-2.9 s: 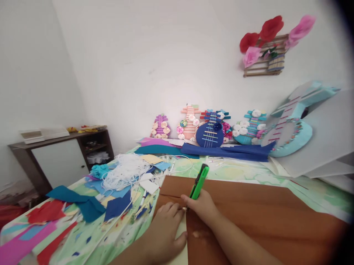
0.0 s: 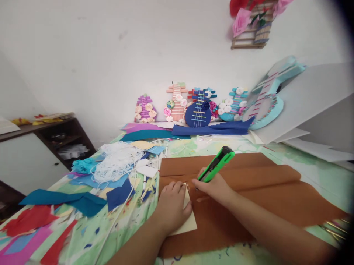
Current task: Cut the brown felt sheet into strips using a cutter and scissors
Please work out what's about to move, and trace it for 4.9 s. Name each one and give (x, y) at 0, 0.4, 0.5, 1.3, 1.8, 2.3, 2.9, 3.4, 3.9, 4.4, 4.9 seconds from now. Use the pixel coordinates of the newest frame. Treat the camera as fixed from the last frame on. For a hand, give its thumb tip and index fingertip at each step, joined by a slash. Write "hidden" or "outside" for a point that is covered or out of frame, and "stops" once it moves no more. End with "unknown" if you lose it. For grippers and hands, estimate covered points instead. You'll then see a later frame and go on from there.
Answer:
green utility knife: (215, 166) (210, 176) (211, 177) (208, 176) (204, 178) (204, 177) (205, 175) (206, 174) (206, 174) (201, 179) (198, 180)
right hand: (193, 181)/(200, 182) (190, 186)/(198, 188) (190, 186)/(197, 187) (189, 187)/(196, 188) (187, 190)/(194, 192) (188, 190)/(195, 193) (190, 190)/(197, 193) (190, 189)/(197, 192) (190, 190)/(197, 194) (189, 196)/(196, 198) (189, 199)/(194, 201)

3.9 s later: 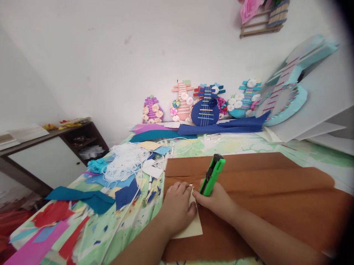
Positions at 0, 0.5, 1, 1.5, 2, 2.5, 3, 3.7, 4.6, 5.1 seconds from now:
green utility knife: (212, 176) (207, 182) (204, 183) (205, 181) (207, 183) (227, 193) (228, 206) (229, 210) (228, 199) (223, 203)
right hand: (194, 193)/(202, 198) (194, 200)/(201, 202) (194, 203)/(200, 205) (194, 203)/(200, 206) (194, 202)/(200, 206) (201, 206)/(208, 212) (200, 211)/(208, 217) (198, 216)/(208, 220) (200, 210)/(212, 215) (197, 214)/(207, 217)

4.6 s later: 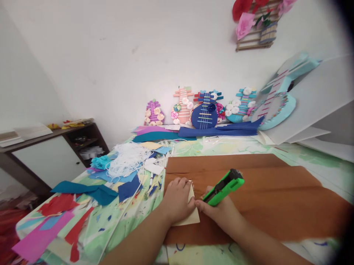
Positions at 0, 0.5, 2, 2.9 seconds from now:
right hand: (198, 200)/(209, 204) (195, 203)/(204, 205) (197, 203)/(204, 209) (196, 206)/(201, 211)

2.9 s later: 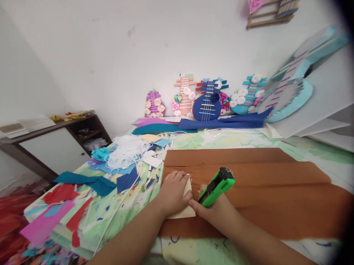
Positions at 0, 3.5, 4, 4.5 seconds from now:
green utility knife: (216, 188) (244, 179) stops
pale yellow card: (187, 210) (145, 204) stops
left hand: (189, 191)/(191, 177) outside unknown

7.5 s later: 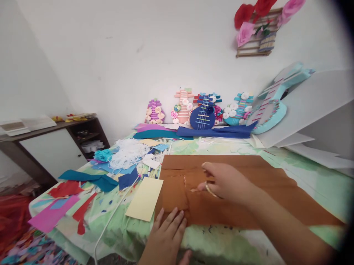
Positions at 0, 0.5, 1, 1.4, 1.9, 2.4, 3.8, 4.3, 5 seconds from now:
pale yellow card: (145, 199) (149, 192) (130, 194) (136, 188) (134, 198) stops
gold-handled scissors: (207, 188) (185, 174) (181, 165) (183, 161) (201, 173) (207, 167) (207, 167) (207, 172) (208, 168)
brown felt sheet: (235, 199) (235, 199) (235, 199) (235, 199) (235, 199) (235, 199) (235, 199) (235, 199) (226, 191)
left hand: (193, 249)/(189, 221) (158, 209)/(158, 195) (137, 204)/(135, 196) (150, 200)/(149, 188) (190, 206)/(182, 186) (195, 210)/(181, 187) (181, 205)/(184, 196) unknown
right hand: (202, 188)/(207, 180) (186, 169)/(185, 169) (181, 162)/(182, 162) (188, 164)/(183, 166) (205, 184)/(202, 184) (163, 168)/(167, 157) (165, 158)/(168, 153) (211, 179)/(215, 180) (213, 173)/(215, 174)

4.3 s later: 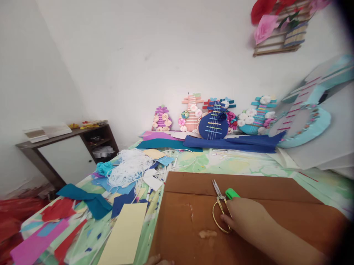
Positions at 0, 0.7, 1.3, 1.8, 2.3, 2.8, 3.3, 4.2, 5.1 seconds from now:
gold-handled scissors: (221, 202) (222, 198) (224, 242) outside outside outside outside outside outside
brown felt sheet: (246, 221) (249, 235) stops
right hand: (227, 216)/(231, 218) (229, 209)/(232, 209) unknown

